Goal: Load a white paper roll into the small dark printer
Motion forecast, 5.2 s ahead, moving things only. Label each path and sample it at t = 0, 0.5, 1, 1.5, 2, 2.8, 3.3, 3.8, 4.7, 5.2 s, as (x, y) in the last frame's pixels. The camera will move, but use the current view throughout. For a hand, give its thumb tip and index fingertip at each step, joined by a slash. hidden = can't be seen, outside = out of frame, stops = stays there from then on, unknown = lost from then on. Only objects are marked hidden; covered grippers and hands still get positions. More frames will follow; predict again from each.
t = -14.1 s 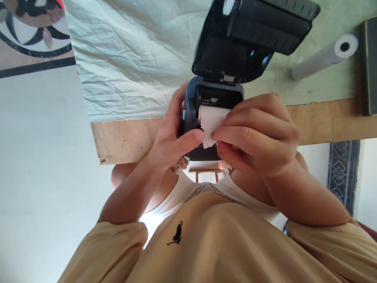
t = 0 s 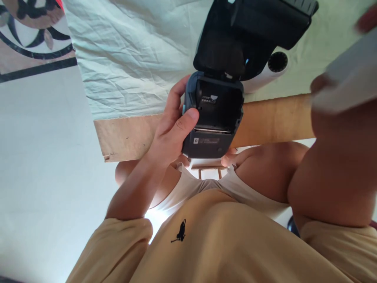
thin white paper roll with wide black core: (266, 72) (266, 72) (266, 72) (266, 83) (254, 85) (262, 78) (272, 75) (231, 98) (220, 96) (213, 106)
thick white paper roll with narrow core: (278, 79) (346, 34) (318, 39) stops
left hand: (190, 106)/(199, 82) (186, 108)/(200, 83) (190, 103)/(198, 84) (191, 106)/(198, 84) (184, 104)/(200, 83) (192, 104)/(202, 85) (202, 97)/(199, 81) (188, 102)/(199, 82) (190, 104)/(199, 82) (208, 72)/(211, 37)

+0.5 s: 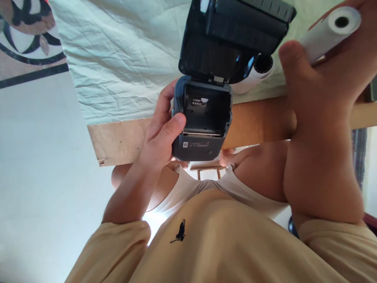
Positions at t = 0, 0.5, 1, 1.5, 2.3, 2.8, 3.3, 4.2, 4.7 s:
thin white paper roll with wide black core: (254, 74) (254, 74) (256, 84) (243, 86) (252, 80) (260, 76) (218, 101) (207, 99) (201, 109)
thick white paper roll with narrow core: (329, 35) (300, 41) stops
left hand: (172, 112)/(187, 86) (177, 107)/(186, 87) (177, 110)/(186, 87) (170, 108)/(187, 86) (179, 108)/(190, 89) (187, 101)/(187, 84) (175, 106)/(187, 85) (176, 108)/(186, 86) (185, 78)/(195, 41)
right hand: (280, 46)/(304, 42) (300, 62)/(319, 9) (235, 95)/(249, 83) (236, 106)/(232, 79) (246, 95)/(245, 61) (247, 97)/(257, 53) (215, 115)/(216, 98) (209, 111)/(215, 108) (209, 114)/(216, 116)

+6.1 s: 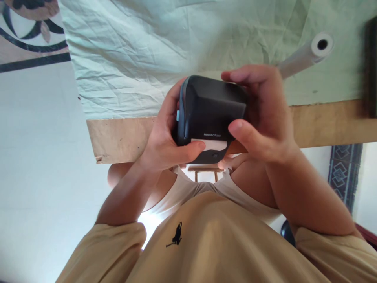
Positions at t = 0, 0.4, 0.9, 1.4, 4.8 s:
right hand: (230, 128)/(229, 83) (220, 130)/(220, 84) (213, 137)/(214, 84) (214, 133)/(216, 89) (220, 123)/(223, 114)

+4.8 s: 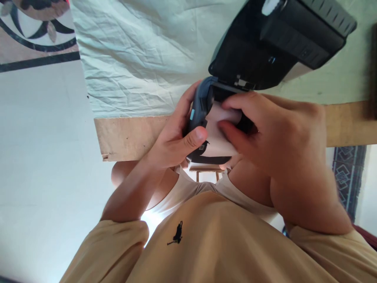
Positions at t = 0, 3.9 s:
thin white paper roll with wide black core: (223, 122) (277, 77)
thick white paper roll with narrow core: (297, 72) (233, 114)
left hand: (208, 135)/(212, 77) (218, 102)/(213, 61)
right hand: (227, 123)/(230, 114) (236, 120)/(229, 104)

